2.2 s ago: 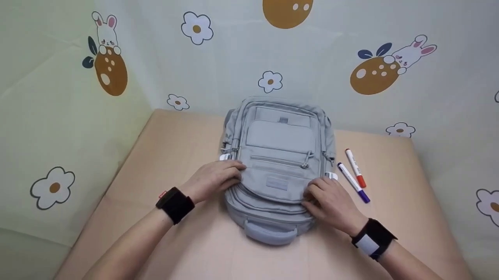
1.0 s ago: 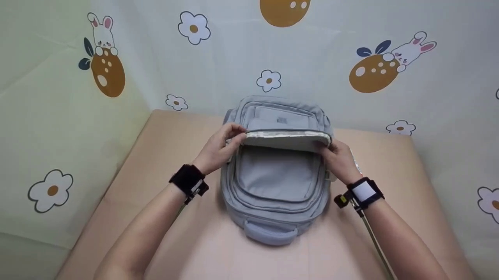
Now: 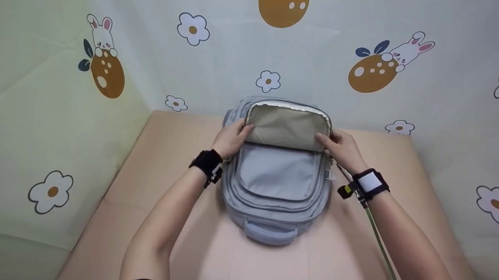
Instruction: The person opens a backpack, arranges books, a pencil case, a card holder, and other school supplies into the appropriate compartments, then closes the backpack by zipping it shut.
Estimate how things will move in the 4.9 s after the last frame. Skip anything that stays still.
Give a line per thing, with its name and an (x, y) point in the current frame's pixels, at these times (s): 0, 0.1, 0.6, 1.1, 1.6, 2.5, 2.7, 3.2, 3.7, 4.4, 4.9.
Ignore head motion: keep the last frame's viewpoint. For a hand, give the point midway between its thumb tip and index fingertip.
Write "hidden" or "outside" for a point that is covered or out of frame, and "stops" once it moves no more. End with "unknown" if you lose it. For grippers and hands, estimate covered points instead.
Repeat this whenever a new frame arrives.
white marker with blue cap: (352, 181) (352, 181) (352, 181) (345, 172) (345, 174) (312, 164) (297, 159) (292, 151) (291, 149) (302, 156) (302, 156)
right hand: (315, 138) (318, 141) (346, 166) (349, 180) (348, 183) (313, 168) (299, 164) (295, 155) (294, 154) (322, 157) (354, 154)

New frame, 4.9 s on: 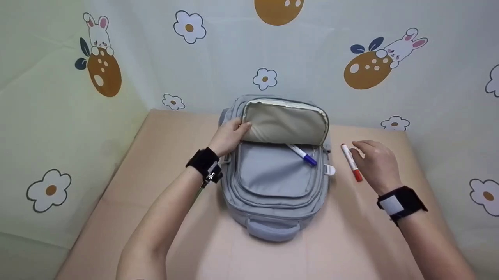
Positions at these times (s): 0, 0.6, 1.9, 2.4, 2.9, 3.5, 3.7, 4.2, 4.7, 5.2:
white marker with red cap: (352, 163) (350, 160) (361, 134) (299, 154) (287, 156) (278, 148) (278, 150) (282, 153) stops
left hand: (243, 129) (242, 130) (243, 130) (242, 130) (243, 130) (242, 130) (243, 130) (243, 131) (243, 133) (248, 142)
right hand: (350, 150) (354, 172) (363, 150) (312, 162) (292, 163) (282, 154) (278, 154) (325, 126) (323, 133) (327, 151)

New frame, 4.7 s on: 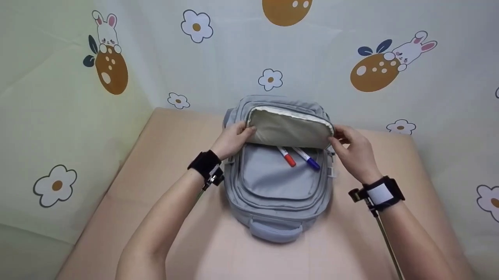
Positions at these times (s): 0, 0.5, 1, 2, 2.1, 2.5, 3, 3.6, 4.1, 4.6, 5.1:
left hand: (247, 134) (252, 142) (250, 162) (247, 190) (246, 191) (245, 194) (245, 192) (235, 147) (234, 151) (233, 153) (233, 164)
right hand: (328, 135) (331, 153) (329, 164) (322, 184) (322, 184) (317, 187) (288, 191) (264, 189) stops

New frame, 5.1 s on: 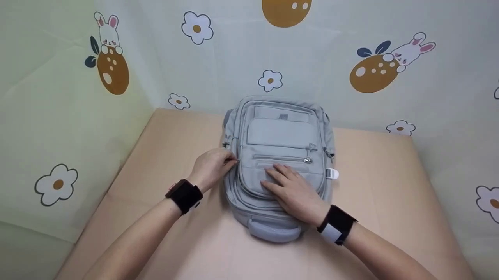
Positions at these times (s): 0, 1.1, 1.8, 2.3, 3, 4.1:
left hand: (232, 164) (231, 166) (232, 171) (234, 188) (236, 192) (250, 203)
right hand: (263, 189) (296, 199) (298, 198) (298, 199) (310, 196) (311, 194)

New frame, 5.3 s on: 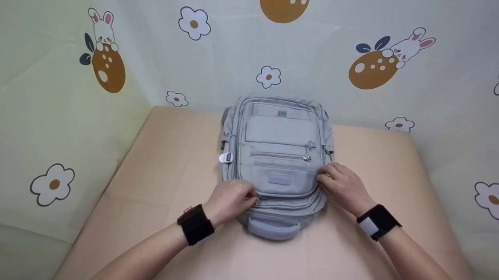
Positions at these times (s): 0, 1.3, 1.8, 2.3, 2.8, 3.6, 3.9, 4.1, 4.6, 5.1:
left hand: (253, 201) (256, 193) (249, 190) (249, 190) (250, 191) (249, 191) (251, 191) (259, 194) (278, 196) (278, 196)
right hand: (315, 182) (315, 183) (313, 189) (277, 210) (282, 204) (305, 204) (306, 203) (305, 203) (305, 202) (309, 202)

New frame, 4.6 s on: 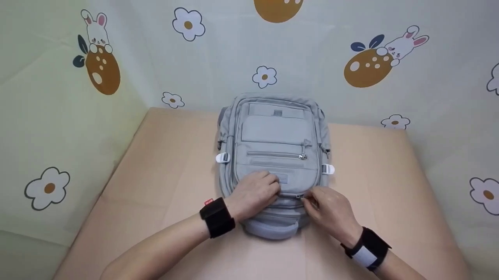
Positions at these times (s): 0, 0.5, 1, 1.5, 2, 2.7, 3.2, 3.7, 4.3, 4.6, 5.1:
left hand: (275, 196) (275, 195) (274, 196) (275, 194) (296, 193) stops
right hand: (303, 201) (306, 200) (320, 190) (323, 188) (322, 188) (322, 187) (323, 181) (325, 172) (324, 162) (324, 157) (322, 150)

